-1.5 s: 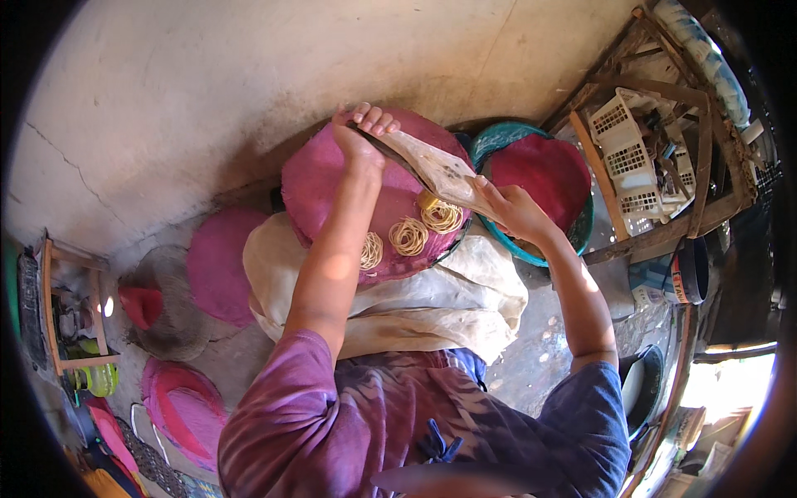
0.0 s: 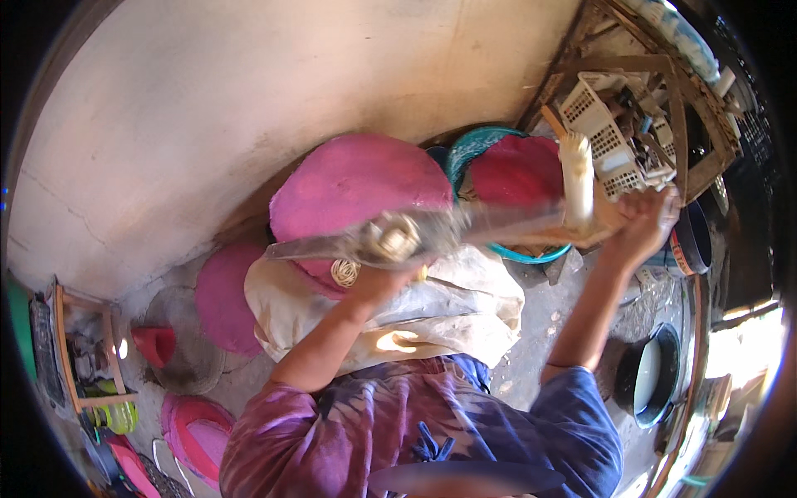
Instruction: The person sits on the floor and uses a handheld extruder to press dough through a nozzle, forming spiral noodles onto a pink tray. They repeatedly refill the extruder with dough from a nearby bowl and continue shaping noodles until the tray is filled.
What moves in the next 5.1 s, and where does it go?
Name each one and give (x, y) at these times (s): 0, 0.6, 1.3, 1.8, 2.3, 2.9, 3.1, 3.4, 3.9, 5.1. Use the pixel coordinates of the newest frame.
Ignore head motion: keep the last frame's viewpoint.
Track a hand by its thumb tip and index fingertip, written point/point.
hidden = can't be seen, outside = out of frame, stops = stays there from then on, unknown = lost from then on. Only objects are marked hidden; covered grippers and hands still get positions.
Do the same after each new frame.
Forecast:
dark wooden extruder body with brass nozzle: (396, 239) (412, 130) (375, 152) (401, 152) (425, 174) (342, 138) (364, 160) (311, 123) (331, 136) (306, 137)
light wooden extruder plunger: (578, 214) (335, 103) (320, 116) (329, 124) (316, 150) (238, 179) (252, 174) (243, 206) (243, 207) (424, 257)
thin dough spatula: hidden (507, 221) (497, 226) (504, 225) (526, 167) (471, 109) (447, 138) (454, 103) (461, 91) (550, 236)
left hand: (432, 256)/(429, 231) (416, 116)/(407, 97) (368, 115)/(357, 117) (398, 130)/(384, 128) (433, 174)/(422, 162) (371, 150)/(345, 130) (365, 143)/(345, 140) (336, 127)/(328, 113) (357, 141)/(351, 124) (321, 153)/(322, 163)
right hand: (659, 189)/(649, 189) (518, 239)/(527, 234) (512, 250)/(505, 250) (510, 242)/(504, 238) (548, 201)/(541, 185) (521, 182)/(497, 141) (482, 197)/(456, 158) (514, 178)/(495, 142) (494, 175)/(482, 128) (450, 245)/(405, 262)

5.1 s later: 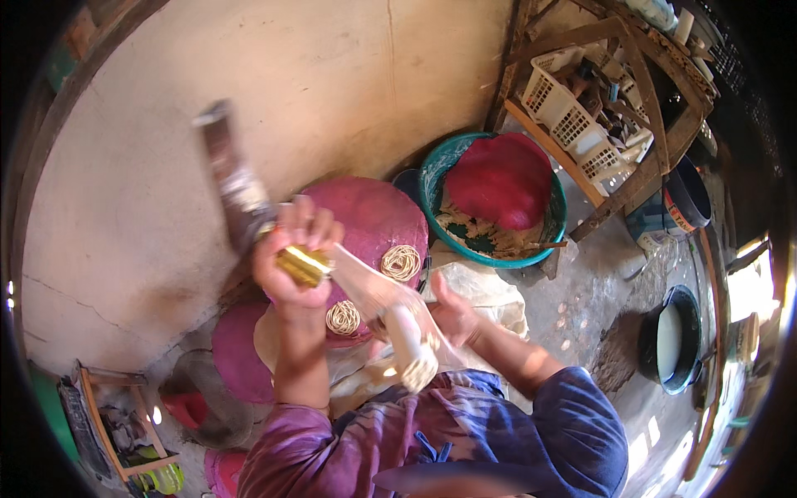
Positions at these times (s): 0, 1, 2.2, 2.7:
dark wooden extruder body with brass nozzle: (259, 227) (310, 324) (276, 295) (296, 269)
light wooden extruder plunger: (392, 311) (310, 276) (264, 265) (289, 241)
left hand: (274, 240)/(281, 244) (339, 351)/(331, 293) (182, 257)/(190, 249) (202, 230)/(213, 227)
right hand: (428, 280)/(391, 302) (384, 313)/(375, 298) (293, 270)/(320, 283) (332, 243)/(345, 259)

